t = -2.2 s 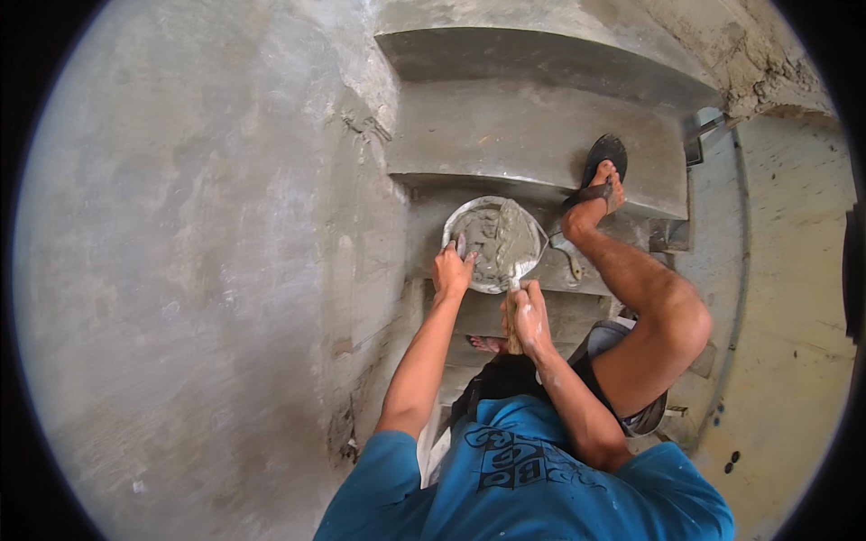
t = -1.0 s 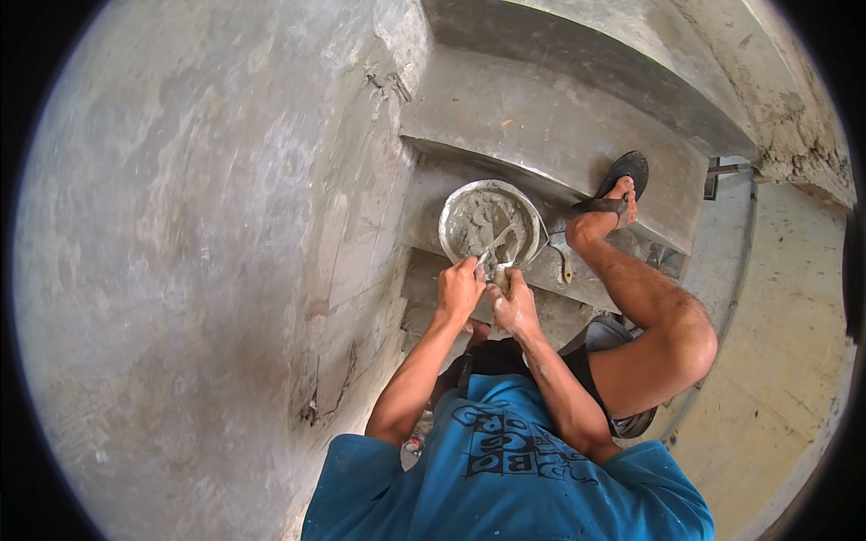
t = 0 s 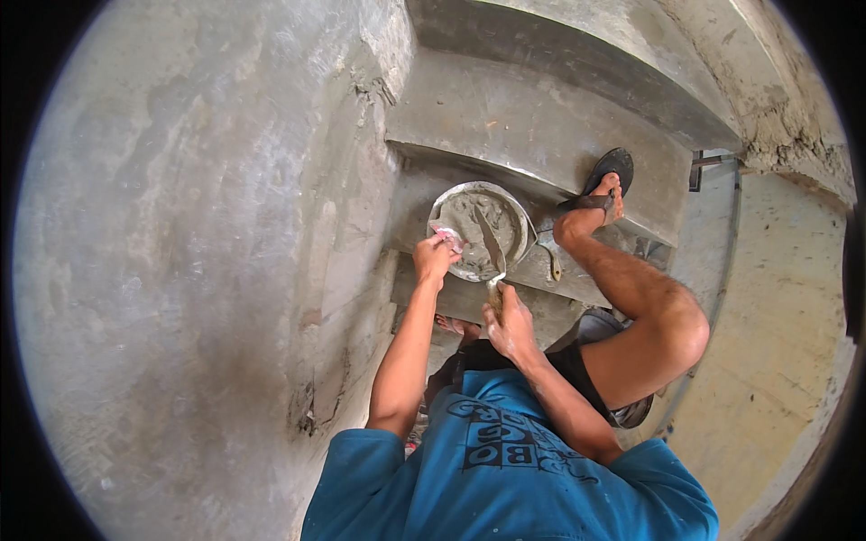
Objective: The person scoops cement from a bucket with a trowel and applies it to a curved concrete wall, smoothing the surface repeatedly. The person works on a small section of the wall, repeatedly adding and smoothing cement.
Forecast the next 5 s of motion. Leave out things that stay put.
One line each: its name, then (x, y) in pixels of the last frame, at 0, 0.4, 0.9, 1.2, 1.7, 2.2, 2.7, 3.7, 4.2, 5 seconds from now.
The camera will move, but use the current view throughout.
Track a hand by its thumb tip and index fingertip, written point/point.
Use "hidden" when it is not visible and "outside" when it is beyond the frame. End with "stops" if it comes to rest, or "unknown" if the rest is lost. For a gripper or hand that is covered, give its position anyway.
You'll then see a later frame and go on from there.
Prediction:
pointed steel trowel with wooden handle: (495, 257) (474, 259) (491, 252) (496, 252) (488, 270) (508, 241) (503, 244) (473, 255) (455, 231) (360, 146)
small pink-handled scraper: (449, 239) (443, 245) (440, 241) (449, 246) (438, 241) (430, 246) (439, 228) stops
left hand: (449, 239)/(453, 236) (445, 250)/(448, 242) (447, 247)/(446, 244) (453, 250)/(450, 247) (440, 256)/(443, 248) (433, 255)/(429, 252) (444, 242)/(437, 236) (434, 234)/(428, 228) (405, 245)/(392, 227) (284, 39)/(297, 4)
right hand: (488, 307)/(500, 284) (482, 307)/(487, 285) (486, 296)/(495, 276) (492, 294)/(501, 277) (514, 320)/(513, 294) (511, 277)/(524, 264) (514, 273)/(524, 270) (480, 274)/(488, 278) (466, 266)/(461, 263) (374, 173)/(377, 174)

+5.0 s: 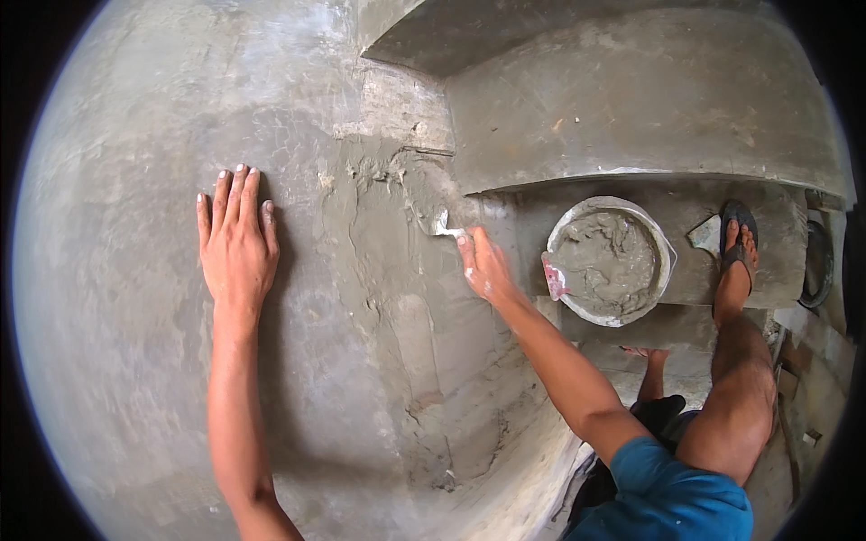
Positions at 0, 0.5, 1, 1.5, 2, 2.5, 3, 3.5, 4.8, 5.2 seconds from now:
pointed steel trowel with wooden handle: (436, 216) (463, 241) (442, 201) (464, 237) (450, 212) (399, 228) (426, 202) (385, 217) (343, 280) (389, 289)
right hand: (460, 239)/(470, 235) (477, 268)/(491, 269) (453, 229)/(467, 230) (485, 257)/(481, 275) (461, 224)/(463, 239) (416, 252)/(432, 262) (438, 217)/(443, 236) (400, 242)/(418, 252) (377, 303)/(393, 305) (417, 318)/(427, 318)

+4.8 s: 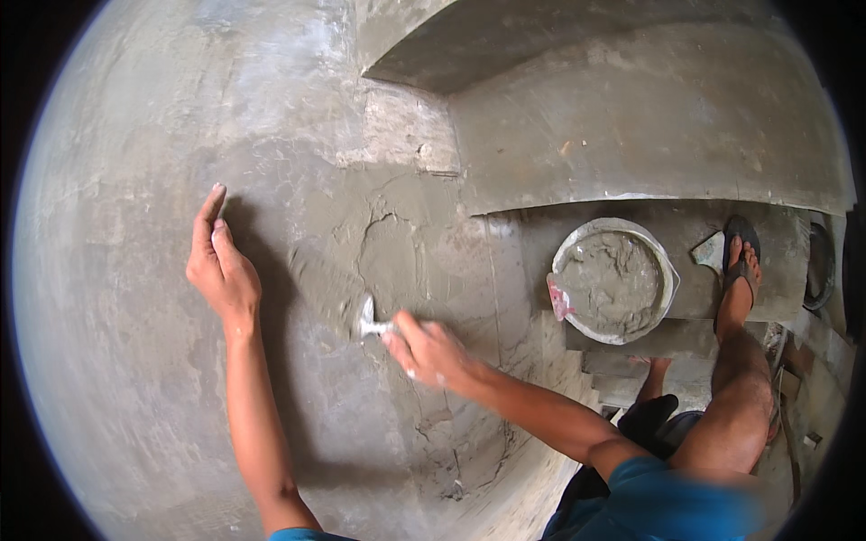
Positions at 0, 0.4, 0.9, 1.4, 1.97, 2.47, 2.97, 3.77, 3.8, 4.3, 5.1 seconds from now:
pointed steel trowel with wooden handle: (352, 308) (397, 313) (473, 304) (610, 299) (653, 304) (645, 297) (640, 298) (633, 286) (632, 286) (621, 297) (482, 227)
small pink-handled scraper: (558, 298) (558, 298) (558, 298) (558, 298) (595, 277) (606, 262) (598, 262) (600, 269) (600, 270) (590, 281) (590, 281)
left hand: (213, 223)/(216, 185) (212, 223)/(215, 185) (220, 216)/(220, 184) (544, 282)/(519, 279) (594, 291)/(589, 284) (605, 273)/(603, 264) (601, 269)/(598, 261) (602, 280)/(601, 272) (601, 281)/(602, 273) (568, 297)/(554, 279) (250, 291)/(236, 274)
right hand: (386, 330)/(402, 331) (426, 342)/(435, 340) (478, 326)/(482, 337) (621, 317)/(631, 306) (664, 337)/(681, 330) (658, 326)/(669, 315) (652, 325)/(663, 318) (644, 311)/(652, 312) (644, 313)/(651, 314) (632, 327)/(635, 317) (493, 261)/(508, 253)

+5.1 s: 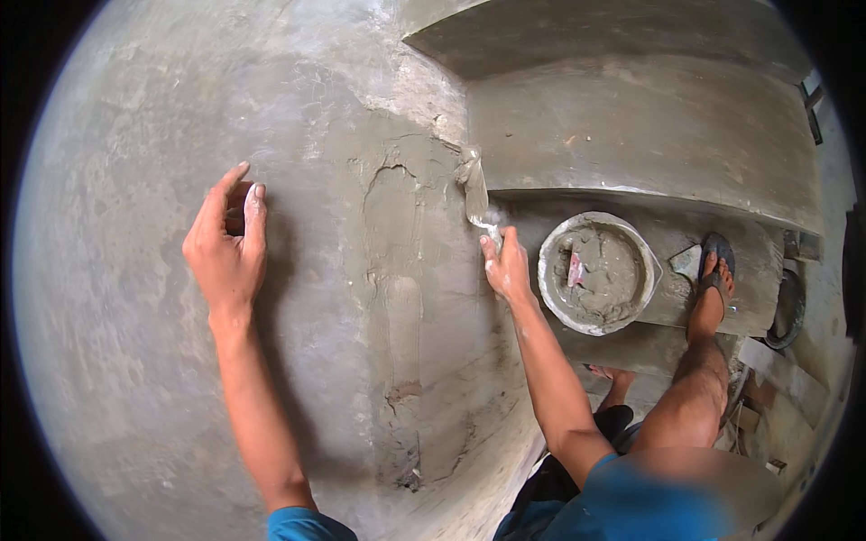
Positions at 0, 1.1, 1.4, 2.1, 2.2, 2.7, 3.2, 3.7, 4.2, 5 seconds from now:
pointed steel trowel with wooden handle: (478, 206) (456, 211) (458, 263) (455, 233) (454, 256) (459, 197) (397, 198) (432, 234) (434, 290) (428, 320)
right hand: (484, 239)/(498, 235) (457, 245)/(468, 247) (463, 298)/(477, 294) (455, 271)/(466, 264) (455, 293)/(469, 287) (458, 222)/(477, 215) (412, 238)/(431, 230) (443, 273)/(452, 270) (440, 317)/(423, 321) (431, 359)/(445, 350)

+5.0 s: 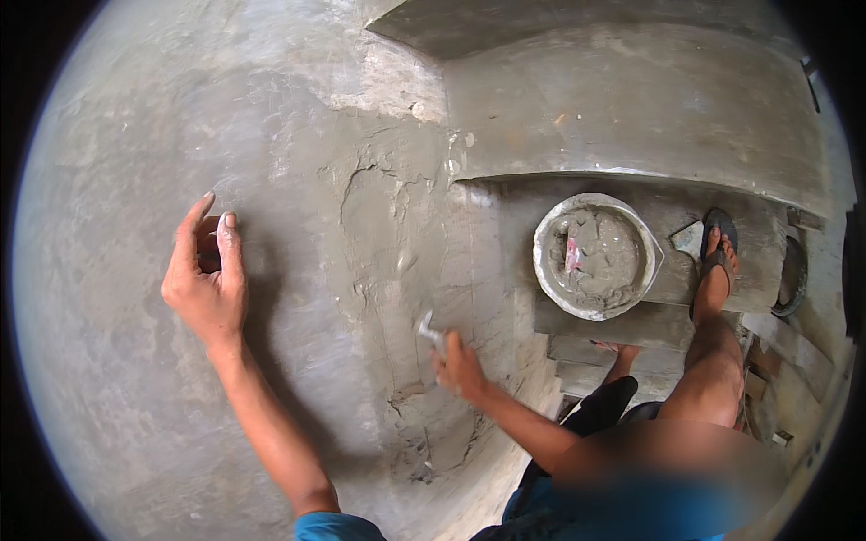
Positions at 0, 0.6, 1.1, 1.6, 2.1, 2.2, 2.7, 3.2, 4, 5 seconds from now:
pointed steel trowel with wooden handle: (425, 314) (462, 290) (464, 320) (387, 275) (445, 195) (438, 197) (359, 206) (446, 238) (472, 237) (493, 316)
left hand: (223, 220)/(212, 198) (223, 216)/(210, 196) (221, 218)/(211, 197) (228, 214)/(216, 196) (305, 227)/(285, 177) (301, 224)/(283, 175) (313, 214)/(277, 161) (329, 219)/(292, 166) (536, 365)/(503, 344) (513, 385)/(483, 364)
right hand: (432, 354)/(445, 343) (461, 319)/(448, 322) (459, 350)/(466, 347) (411, 316)/(433, 300) (451, 215)/(460, 230) (449, 214)/(454, 231) (372, 241)/(391, 248) (454, 275)/(466, 282) (494, 261)/(504, 276) (500, 366)/(514, 353)

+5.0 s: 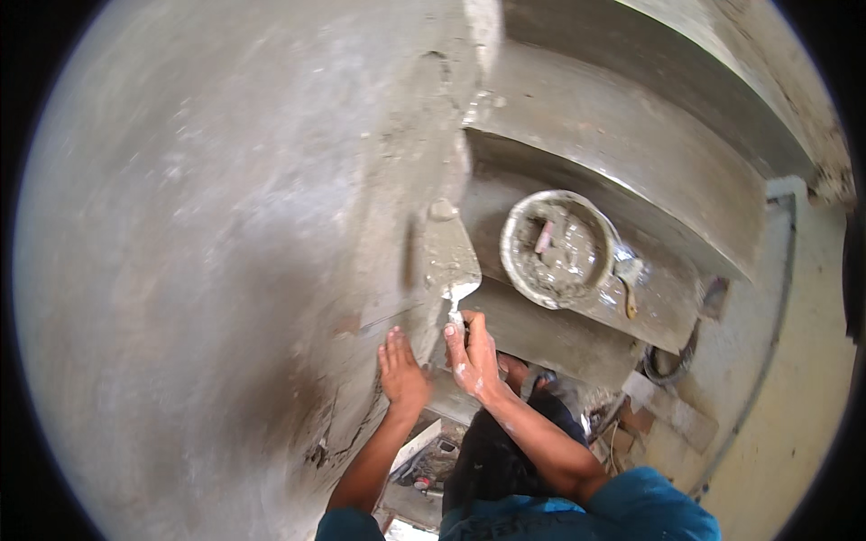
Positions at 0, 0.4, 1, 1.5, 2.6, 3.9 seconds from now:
pointed steel trowel with wooden handle: (452, 270) (581, 305) (574, 304) (583, 283) (586, 281) (542, 278)
small pink-handled scraper: (545, 237) (545, 237) (537, 256) (568, 285) (545, 267) (502, 249)
left hand: (424, 366)/(397, 334) (533, 260)/(518, 246) (532, 260)/(526, 259) (559, 292)/(554, 284) (538, 272)/(533, 263) (502, 260)/(497, 257)
right hand: (447, 327)/(460, 319) (575, 348)/(579, 352) (566, 358)/(578, 343) (573, 326)/(579, 314) (576, 329)/(587, 310) (559, 323)/(566, 302)

